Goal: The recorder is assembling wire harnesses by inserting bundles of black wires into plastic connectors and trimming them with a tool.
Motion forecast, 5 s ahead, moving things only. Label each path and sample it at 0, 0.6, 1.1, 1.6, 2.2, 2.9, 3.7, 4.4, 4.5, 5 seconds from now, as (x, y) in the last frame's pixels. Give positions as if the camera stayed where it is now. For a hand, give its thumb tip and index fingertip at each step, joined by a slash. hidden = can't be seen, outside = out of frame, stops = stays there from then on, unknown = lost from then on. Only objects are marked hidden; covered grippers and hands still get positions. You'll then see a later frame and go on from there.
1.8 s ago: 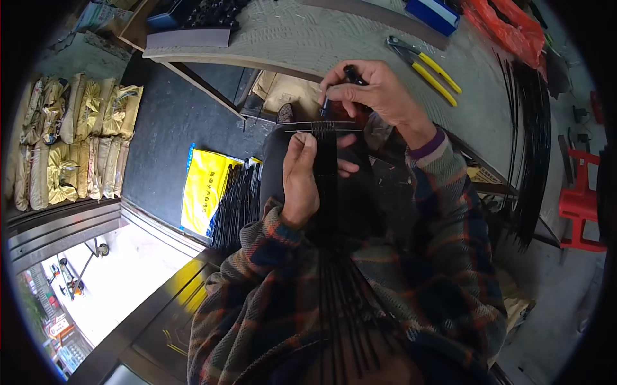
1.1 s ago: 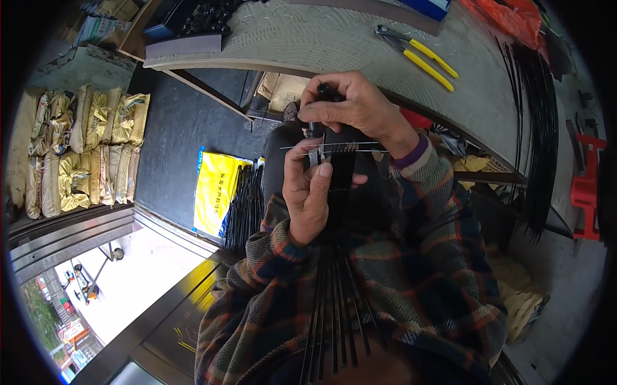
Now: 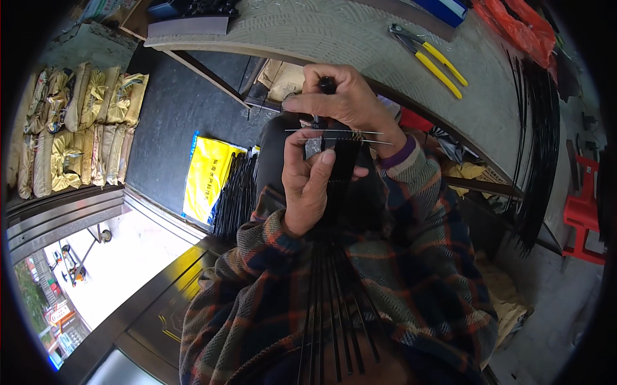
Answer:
bundle of black wire ribs: (335, 202) (333, 200) (327, 196) (324, 194) (322, 201) (319, 200) (321, 205) (310, 217) (318, 219) (313, 220)
narrow black plastic connector: (321, 122) (322, 127) (310, 113) (301, 116) (297, 117) (284, 125) (277, 125) (265, 137) (269, 138) (260, 134)
black plastic sleeve connector: (328, 85) (332, 92) (360, 114) (386, 136) (349, 148) (340, 155) (336, 158) (321, 179) (328, 177) (314, 177)
left hand: (327, 151)/(319, 130) (326, 148)/(320, 135) (322, 149)/(315, 129) (309, 145)/(294, 124) (304, 145)/(293, 126) (286, 147)/(282, 131) (278, 145)/(278, 131) (273, 160)/(267, 150) (271, 161)/(264, 150) (262, 157)/(257, 149)
right hand: (291, 110)/(313, 110) (294, 118)/(325, 110) (312, 105)/(318, 109) (359, 117)/(350, 118) (319, 143)/(322, 132) (301, 157)/(302, 146) (299, 158)/(299, 144) (290, 173)/(297, 159) (289, 171)/(297, 156) (280, 170)/(300, 164)

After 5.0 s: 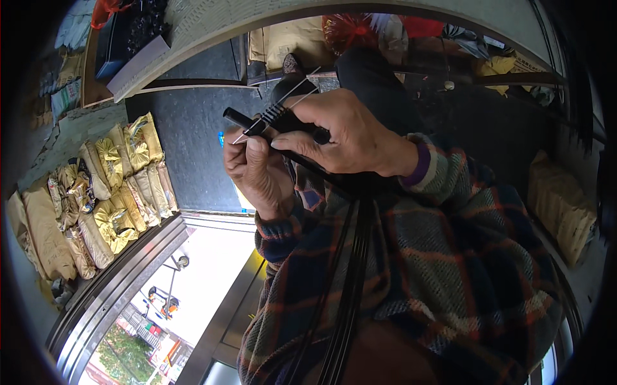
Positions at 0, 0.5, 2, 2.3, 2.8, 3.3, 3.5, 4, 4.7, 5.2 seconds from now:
bundle of black wire ribs: (339, 183) (336, 176) (337, 160) (335, 155) (331, 155) (327, 154) (329, 155) (326, 160) (328, 166) (327, 177)
narrow black plastic connector: (241, 120) (244, 115) (297, 82) (289, 82) (285, 80) (275, 88) (277, 89) (282, 92) (269, 109) (263, 119)
black plastic sleeve connector: (321, 136) (322, 113) (252, 54) (257, 49) (250, 52) (237, 63) (237, 64) (249, 66) (240, 80) (232, 89)
left hand: (254, 141)/(248, 135) (253, 135)/(253, 120) (304, 104)/(298, 88) (298, 100)/(285, 79) (293, 99)/(281, 80) (285, 102)/(270, 84) (287, 102)/(270, 86) (292, 105)/(272, 87) (273, 126)/(261, 102) (270, 134)/(261, 112)
right hand: (278, 146)/(300, 128) (280, 138)/(282, 125) (252, 77)/(222, 48) (251, 73)/(240, 39) (257, 69)/(225, 44) (238, 91)/(224, 47) (237, 97)/(224, 49) (244, 87)/(238, 50) (274, 81)/(275, 5) (244, 107)/(206, 66)

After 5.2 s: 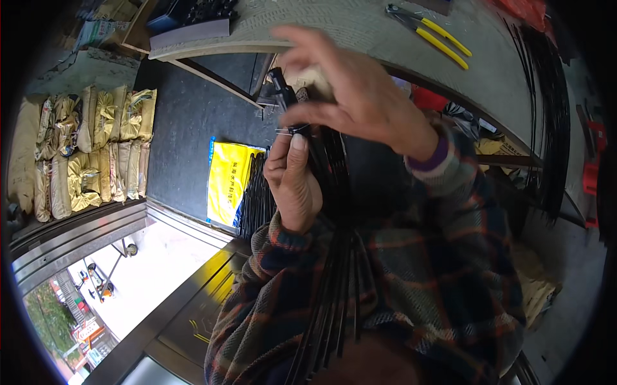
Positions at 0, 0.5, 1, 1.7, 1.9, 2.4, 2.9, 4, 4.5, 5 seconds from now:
bundle of black wire ribs: (333, 193) (333, 192) (334, 195) (332, 193) (331, 171) (263, 158) (268, 174) stops
narrow black plastic connector: (296, 128) (288, 134) (280, 137) (283, 146) (306, 127) hidden hidden hidden hidden hidden
black plastic sleeve connector: (283, 91) (268, 101) (258, 107) (263, 109) (292, 85) (228, 104) (223, 128) (214, 138) (220, 142) (221, 150)
left hand: (299, 141)/(297, 121) (282, 146)/(290, 122) (273, 145)/(289, 118) (268, 152)/(284, 115) (304, 136)/(303, 107) (249, 129)/(237, 116) (232, 155)/(234, 138) (234, 157)/(233, 146) (229, 163)/(243, 145) (228, 171)/(246, 148)
right hand: (293, 110)/(284, 63) (307, 148)/(306, 129) (305, 150)/(302, 149) (301, 153)/(292, 149) (323, 135)/(313, 130) (273, 138)/(273, 121) (263, 155)/(267, 148) (261, 157)/(264, 149) (265, 168)/(268, 158) (266, 171)/(266, 162)

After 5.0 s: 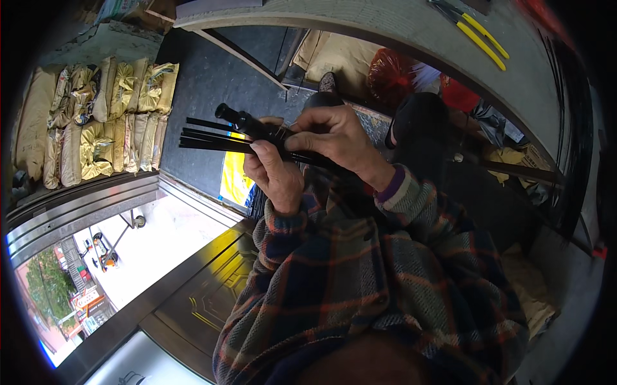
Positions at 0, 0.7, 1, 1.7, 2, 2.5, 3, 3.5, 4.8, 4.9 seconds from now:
bundle of black wire ribs: (289, 154) (284, 157) (282, 160) (336, 105) (332, 127) (330, 139) (332, 149) (322, 189) (332, 168) (324, 162)
black plastic sleeve connector: (242, 121) (243, 135) (245, 143) (343, 96) (337, 106) (339, 120) (343, 133) (335, 175) (341, 156) (331, 153)
yellow-handled cutting pliers: (470, 29) (470, 29) (470, 29) (461, 19) (474, 32) (424, 107) (415, 133) (410, 171) (404, 150) (398, 150)
left hand: (248, 144)/(269, 122) (260, 157)/(288, 135) (261, 163)/(290, 133) (368, 114)/(364, 97) (362, 126)/(357, 118) (354, 141)/(347, 121) (352, 146)/(343, 121) (370, 200)/(374, 153) (375, 181)/(363, 131) (365, 181)/(347, 118)
right hand: (289, 148)/(289, 139) (292, 157)/(296, 128) (296, 156)/(290, 119) (468, 30)/(482, 29) (461, 50)/(464, 52) (423, 79)/(411, 69) (431, 130)/(431, 121) (426, 185)/(426, 141) (422, 160)/(417, 140) (399, 168)/(400, 150)

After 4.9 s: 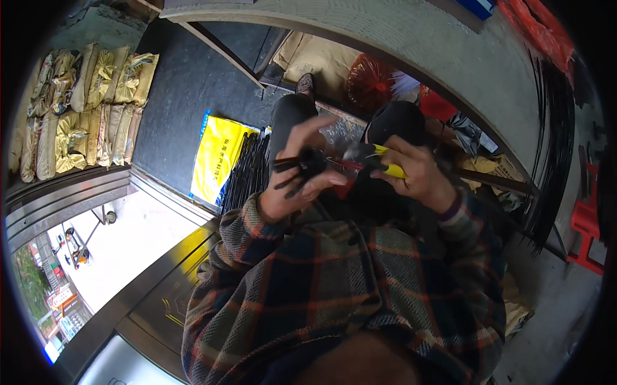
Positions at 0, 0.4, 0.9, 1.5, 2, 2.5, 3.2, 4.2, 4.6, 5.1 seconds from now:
bundle of black wire ribs: (305, 169) (275, 168) (272, 166) (284, 187) (272, 167) (270, 146) (268, 133) (266, 117) (271, 107) (247, 128)
black plastic sleeve connector: (312, 161) (256, 152) (249, 146) (294, 179) (270, 150) (281, 114) (259, 92) (266, 101) (269, 93) (243, 104)
yellow-handled cutting pliers: (378, 160) (372, 123) (365, 144) (388, 188) (374, 141) (367, 153) (339, 139) outside outside outside
left hand: (345, 189)/(330, 126) (310, 155)/(271, 93) (311, 151)/(272, 93) (328, 203)/(333, 148) (321, 175)/(316, 135) (265, 148)/(315, 118) (249, 121)/(298, 107) (261, 104)/(292, 93) (270, 96)/(297, 91) (247, 113)/(282, 100)
right hand: (378, 177)/(380, 160) (365, 112)/(348, 88) (358, 149)/(355, 129) (396, 211)/(382, 167) (402, 142)/(385, 127) (397, 177)/(389, 166) (353, 157)/(352, 146) outside outside outside

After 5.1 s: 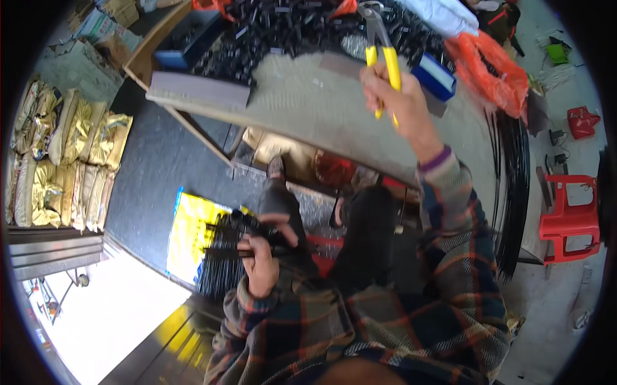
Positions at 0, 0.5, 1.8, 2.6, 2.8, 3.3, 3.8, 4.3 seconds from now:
bundle of black wire ribs: (253, 245) (295, 294) (287, 283) (287, 281) (291, 285) (283, 287) (293, 284) (274, 256)
black plastic sleeve connector: (246, 221) (313, 263) (294, 258) (281, 255) (285, 258) (284, 264) (295, 261) (212, 258)
yellow-handled cutting pliers: (382, 58) (394, 256) (371, 244) (371, 246) (372, 247) (375, 268) (374, 264) (423, 144)
left hand: (253, 234)/(280, 216) (317, 303)/(331, 257) (315, 277)/(310, 242) (301, 281)/(305, 241) (307, 285)/(307, 238) (296, 296)/(314, 250) (309, 284)/(322, 252) (234, 279)/(253, 224)
right hand: (367, 80)/(366, 85) (335, 270)/(340, 260) (320, 261)/(322, 254) (384, 230)/(374, 215) (390, 232)/(385, 219) (384, 268)/(371, 261) (385, 269)/(374, 264) (361, 232)/(360, 216)

